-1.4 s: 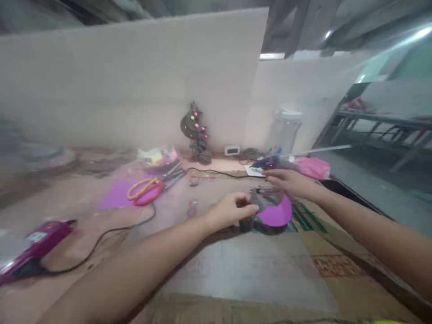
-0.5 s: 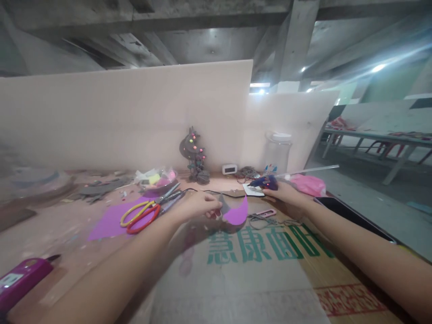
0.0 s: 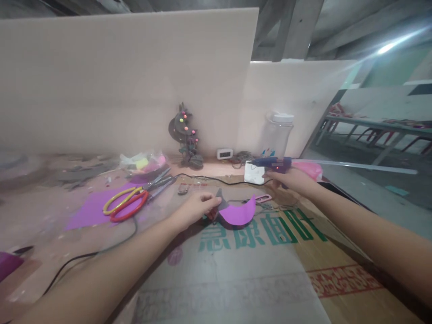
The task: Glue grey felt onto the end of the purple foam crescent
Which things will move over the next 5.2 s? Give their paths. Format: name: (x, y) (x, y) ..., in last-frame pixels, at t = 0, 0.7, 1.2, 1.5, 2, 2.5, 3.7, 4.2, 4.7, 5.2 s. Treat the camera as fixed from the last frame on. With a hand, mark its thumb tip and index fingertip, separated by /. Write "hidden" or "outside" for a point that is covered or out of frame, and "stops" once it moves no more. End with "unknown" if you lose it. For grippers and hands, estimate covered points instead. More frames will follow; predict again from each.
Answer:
purple foam crescent with grey felt tip: (236, 214) (243, 207) (235, 204) (233, 201) (232, 198) stops
blue hot glue gun: (275, 164) (267, 179) (260, 200) (255, 209) (255, 209) (255, 210) (255, 212) (255, 212) (254, 211) (257, 207)
left hand: (224, 198)/(217, 211) (227, 200)/(222, 213) (223, 198)/(217, 208) (222, 197)/(214, 206) (220, 195)/(214, 203) (219, 195)/(215, 201) (220, 195)/(212, 206) stops
right hand: (267, 174)/(267, 178) (253, 190)/(258, 193) (263, 204)/(261, 205) (255, 220)/(262, 222) (255, 222)/(257, 222) (253, 223)/(260, 222) (253, 223)/(256, 221) (252, 222)/(259, 221) (250, 221)/(254, 217) (252, 217)/(250, 210)

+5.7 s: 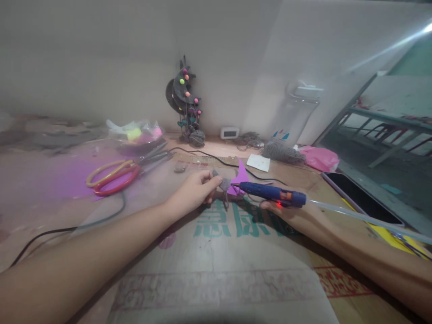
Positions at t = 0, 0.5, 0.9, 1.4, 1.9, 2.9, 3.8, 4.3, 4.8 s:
purple foam crescent with grey felt tip: (236, 182) (235, 188) (243, 186) (243, 185) (241, 169) (250, 174) (241, 168) (236, 172) (246, 199)
blue hot glue gun: (272, 193) (272, 191) (291, 159) (276, 150) (281, 154) stops
left hand: (224, 178)/(213, 189) (224, 178)/(214, 189) (225, 179)/(214, 190) (225, 177)/(215, 190) (225, 173)/(215, 184) (236, 195)/(236, 194) (225, 177)/(218, 188) (222, 177)/(214, 187) (232, 192)/(224, 202)
right hand: (258, 201)/(256, 194) (258, 199)/(260, 195) (278, 167)/(277, 178) (271, 156)/(275, 161) (279, 170)/(277, 175) (250, 175)/(248, 180) (243, 183)/(233, 184) (236, 212)/(240, 218) (254, 181)/(252, 184)

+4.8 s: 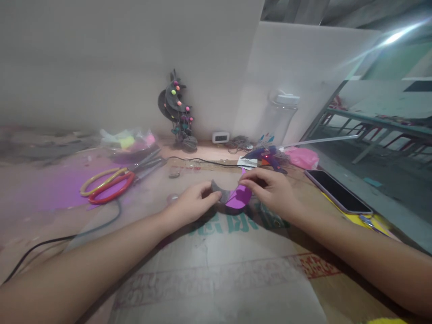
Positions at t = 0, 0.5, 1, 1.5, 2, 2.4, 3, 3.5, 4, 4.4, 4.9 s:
purple foam crescent with grey felt tip: (236, 198) (235, 199) (241, 209) (248, 215) (247, 205) (246, 211) (245, 215) (241, 200) (242, 190) stops
left hand: (222, 193)/(216, 202) (221, 193)/(219, 201) (226, 201)/(224, 208) (227, 206)/(226, 210) (225, 196)/(220, 205) (223, 190)/(215, 202) (226, 196)/(218, 205) (220, 185)/(212, 198) (226, 192)/(223, 197) (226, 195)/(227, 194) (224, 188)/(220, 195)
right hand: (241, 181)/(240, 184) (241, 183)/(240, 185) (244, 179)/(243, 181) (247, 173)/(248, 174) (243, 184)/(234, 178) (233, 197)/(231, 198) (235, 192)/(236, 196) (242, 189)/(239, 179) (233, 195)/(240, 207) stops

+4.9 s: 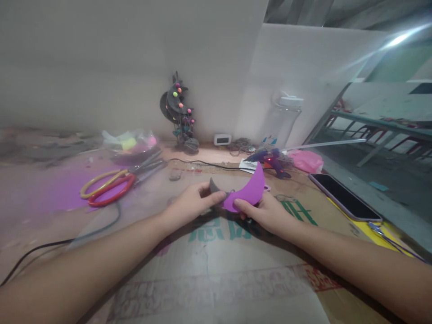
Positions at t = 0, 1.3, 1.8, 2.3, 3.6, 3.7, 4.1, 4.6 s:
purple foam crescent with grey felt tip: (244, 195) (244, 225) (237, 227) stops
small pink thread snips: hidden (249, 185) (242, 211) (241, 210) (246, 197) (245, 197) (240, 212) (240, 212)
left hand: (225, 191)/(221, 198) (227, 200)/(217, 209) stops
right hand: (235, 201)/(242, 213) (253, 187)/(248, 185) (247, 213)/(240, 202) (245, 216)/(241, 206) (252, 200)/(243, 196) (251, 202)/(243, 197) (247, 216)/(241, 206) (245, 216)/(241, 208)

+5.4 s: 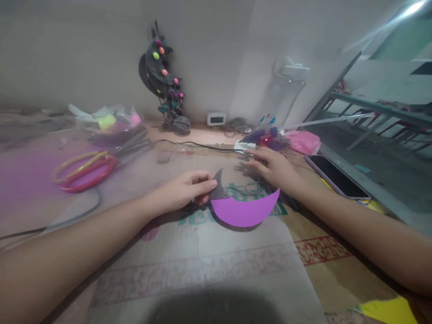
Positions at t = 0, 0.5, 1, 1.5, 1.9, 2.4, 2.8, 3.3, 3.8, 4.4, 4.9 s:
purple foam crescent with grey felt tip: (240, 212) (241, 205) (242, 208) (243, 203) (237, 204) (231, 179) (229, 183) (229, 185) (228, 187) (225, 188) (224, 189)
blue hot glue gun: (265, 138) (265, 138) (265, 138) (265, 138) (265, 138) (265, 138) (265, 138) (272, 136) (279, 168) (267, 182) (266, 184)
left hand: (219, 183)/(211, 193) (219, 178)/(211, 189) (219, 181)/(212, 193) (221, 182)/(211, 193) (217, 179)/(206, 191) (213, 170)/(207, 179) (212, 168)/(207, 177) (212, 171)/(207, 179) stops
right hand: (249, 161)/(244, 150) (238, 185)/(225, 173) (231, 190)/(233, 191) (232, 184)/(234, 186) (251, 181)/(249, 183) (281, 202)/(268, 205) unknown

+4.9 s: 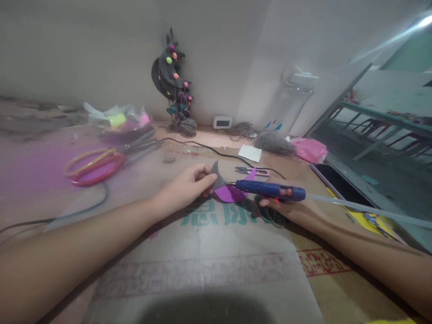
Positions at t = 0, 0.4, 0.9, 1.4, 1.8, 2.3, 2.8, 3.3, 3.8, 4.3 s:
blue hot glue gun: (270, 190) (269, 190) (271, 190) (273, 184) (294, 162) (272, 139) (271, 143) (269, 144) (273, 144) (273, 144)
right hand: (256, 199)/(258, 199) (256, 201)/(260, 200) (257, 198)/(265, 199) (259, 193)/(264, 193) (280, 168)/(276, 174) (266, 146)/(270, 150) (274, 153)/(284, 150) (278, 154)/(287, 152) (232, 211)/(242, 190) (236, 193)/(233, 187)

